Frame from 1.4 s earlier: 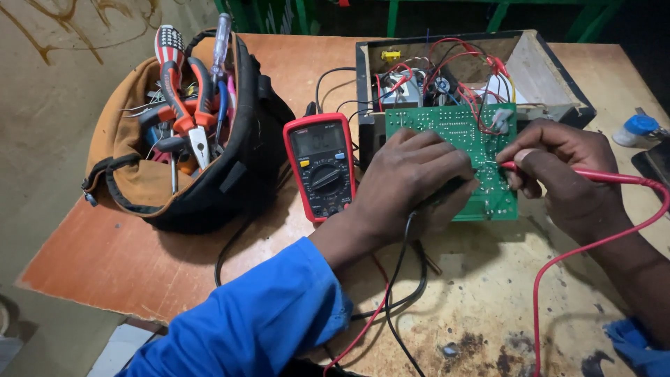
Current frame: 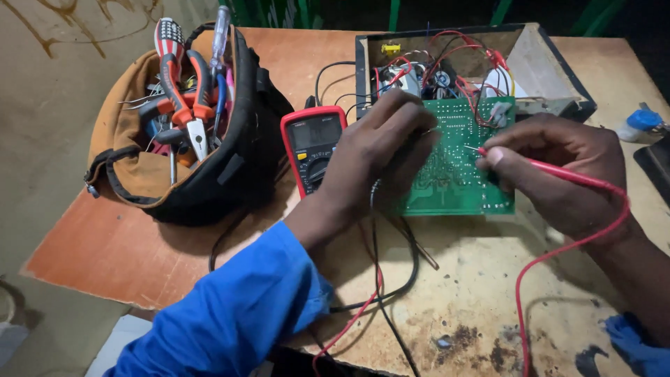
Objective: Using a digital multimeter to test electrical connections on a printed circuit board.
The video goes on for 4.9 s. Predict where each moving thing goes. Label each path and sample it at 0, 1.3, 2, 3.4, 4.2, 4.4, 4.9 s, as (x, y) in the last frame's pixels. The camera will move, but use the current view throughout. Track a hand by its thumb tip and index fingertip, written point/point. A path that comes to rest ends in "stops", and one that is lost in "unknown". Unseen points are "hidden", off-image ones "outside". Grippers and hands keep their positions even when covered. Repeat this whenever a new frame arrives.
red multimeter test probe: (540, 167) (524, 169) (524, 168) (523, 159) (529, 145) (528, 152) (528, 151)
black multimeter test probe: (403, 154) (406, 197) (407, 195) (390, 176) (400, 181) stops
left hand: (434, 131)/(433, 126) (431, 182)/(442, 176) (430, 178)/(437, 174) (422, 170)/(417, 161) (434, 186)/(421, 177) stops

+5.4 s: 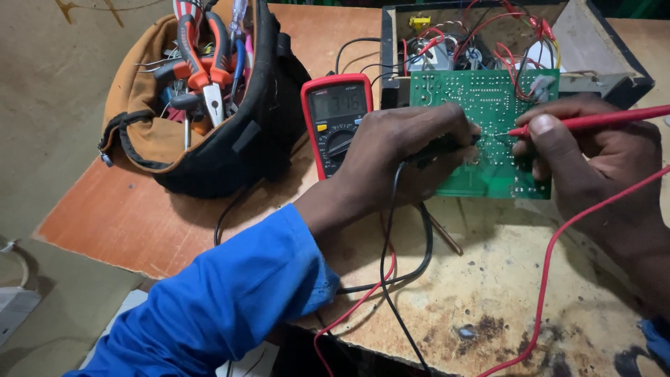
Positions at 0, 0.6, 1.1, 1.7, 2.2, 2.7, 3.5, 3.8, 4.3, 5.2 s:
red multimeter test probe: (584, 121) (584, 123) (583, 122) (582, 120) (580, 123) (579, 123) (579, 123) (580, 122) (602, 115) (616, 111)
black multimeter test probe: (437, 148) (436, 148) (435, 148) (435, 148) (436, 147) (435, 147) (434, 147) (436, 151) (431, 150) (418, 129)
left hand: (476, 153)/(462, 147) (473, 153)/(464, 150) (471, 152)/(463, 148) (469, 152)/(463, 148) (465, 153)/(463, 150) (465, 151)/(462, 149) (467, 151)/(464, 148) (467, 150)/(463, 153) (467, 138)/(462, 136) (471, 114)/(464, 110)
right hand: (535, 116)/(523, 125) (527, 119)/(515, 125) (526, 119)/(516, 124) (522, 119)/(514, 124) (521, 122)/(511, 127) (521, 122)/(512, 128) (521, 121)/(509, 130) (523, 121)/(512, 127) (557, 106)/(538, 110) (576, 107)/(567, 111)

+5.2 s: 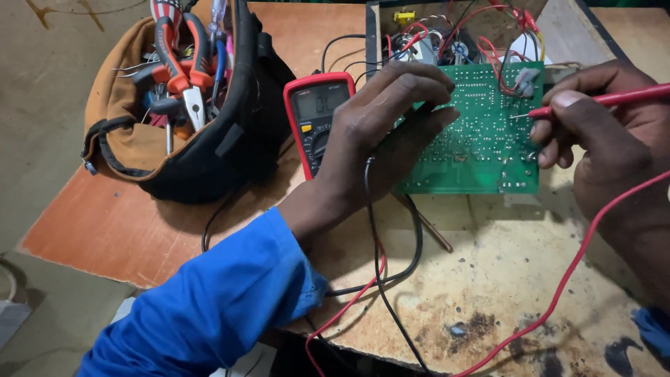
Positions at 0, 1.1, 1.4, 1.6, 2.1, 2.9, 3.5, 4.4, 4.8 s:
red multimeter test probe: (601, 102) (576, 116) (574, 116) (575, 116) (574, 116) (568, 119) (567, 120) (586, 106) (570, 114)
black multimeter test probe: (401, 127) (432, 183) (430, 178) (430, 177) (429, 176) (429, 178) (426, 178) (401, 145) (403, 139)
left hand: (453, 110)/(446, 106) (448, 180)/(462, 171) (446, 182)/(456, 173) (443, 191)/(456, 172) (445, 183)/(456, 173) (449, 179)/(453, 173) (455, 179)/(453, 175) (439, 114)/(433, 122) (431, 107)/(426, 115)
right hand: (561, 98)/(552, 103) (515, 129)/(512, 144) (514, 129)/(513, 143) (515, 129)/(513, 145) (516, 127)/(511, 142) (509, 129)/(506, 143) (507, 130)/(505, 146) (530, 102)/(531, 110) (527, 105)/(516, 106)

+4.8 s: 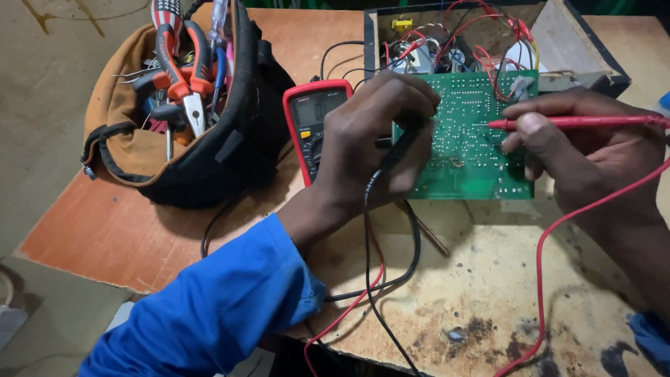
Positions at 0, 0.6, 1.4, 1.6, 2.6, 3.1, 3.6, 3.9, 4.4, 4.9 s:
red multimeter test probe: (565, 123) (573, 140) (556, 144) (557, 144) (554, 149) (581, 147) (575, 148) (570, 149) (567, 151) (547, 152)
black multimeter test probe: (401, 148) (419, 155) (424, 163) (425, 164) (424, 163) (429, 164) (429, 162) (428, 158) (429, 157) (430, 163)
left hand: (428, 117)/(424, 125) (450, 146)/(452, 140) (451, 154)/(455, 146) (451, 154)/(456, 146) (447, 153)/(459, 139) (454, 153)/(461, 144) (458, 153)/(464, 142) (459, 151)/(468, 134) (459, 154)/(466, 134) (458, 153)/(464, 144)
right hand: (523, 114)/(512, 114) (518, 125)/(540, 125) (507, 133)/(523, 131) (507, 132)/(523, 131) (503, 137)/(520, 136) (532, 126)/(538, 128) (529, 126)/(528, 123) (524, 127)/(527, 128) (518, 130)/(526, 132) (508, 142)/(510, 130)

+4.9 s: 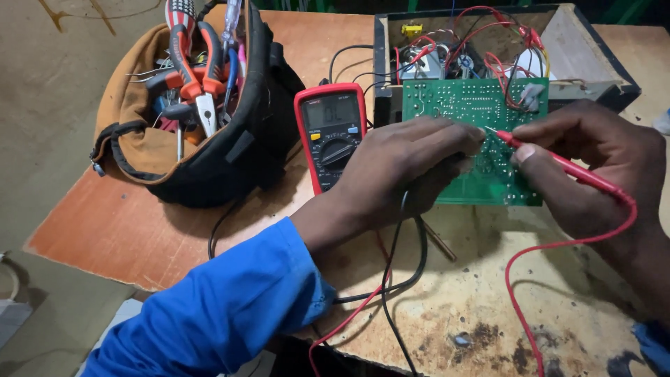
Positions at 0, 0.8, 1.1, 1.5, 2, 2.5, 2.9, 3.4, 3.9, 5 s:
red multimeter test probe: (555, 159) (525, 143) (523, 144) (514, 133) (506, 135) (509, 132) (508, 132) (507, 131) stops
black multimeter test probe: (440, 168) (406, 139) (405, 138) (403, 135) (407, 137) (408, 138) (409, 137) (411, 139) stops
left hand: (468, 158)/(474, 150) (430, 132)/(433, 125) (426, 126)/(432, 121) (422, 131)/(423, 127) (425, 135)/(425, 132) (425, 125)/(425, 125) (427, 127)/(423, 127) (429, 127)/(425, 127) (422, 127)/(426, 127) (429, 125)/(429, 125)
right hand: (516, 148)/(519, 136) (499, 144)/(508, 121) (499, 143)/(500, 121) (500, 144)/(498, 110) (495, 150)/(489, 116) (498, 144)/(493, 110) (496, 146)/(489, 111) (498, 146)/(489, 110) (502, 144)/(498, 105) (495, 147)/(488, 107)

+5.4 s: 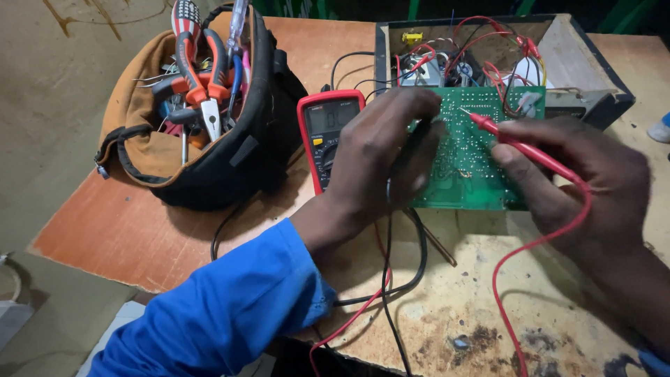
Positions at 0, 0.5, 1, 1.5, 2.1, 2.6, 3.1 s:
red multimeter test probe: (523, 148) (596, 139) (625, 175) (637, 190) (634, 190) (624, 194) (608, 192)
black multimeter test probe: (414, 145) (409, 163) (441, 177) (491, 229) (493, 238) (484, 245) (474, 247)
left hand: (436, 123)/(435, 116) (427, 135)/(438, 137) (475, 176)/(483, 150) (522, 205)/(540, 183) (516, 208)/(536, 191) (512, 216)/(529, 198) (500, 215)/(525, 200)
right hand: (498, 150)/(500, 129) (599, 115)/(579, 131) (582, 164)/(592, 154) (585, 162)/(555, 156) (567, 183)/(549, 178) stops

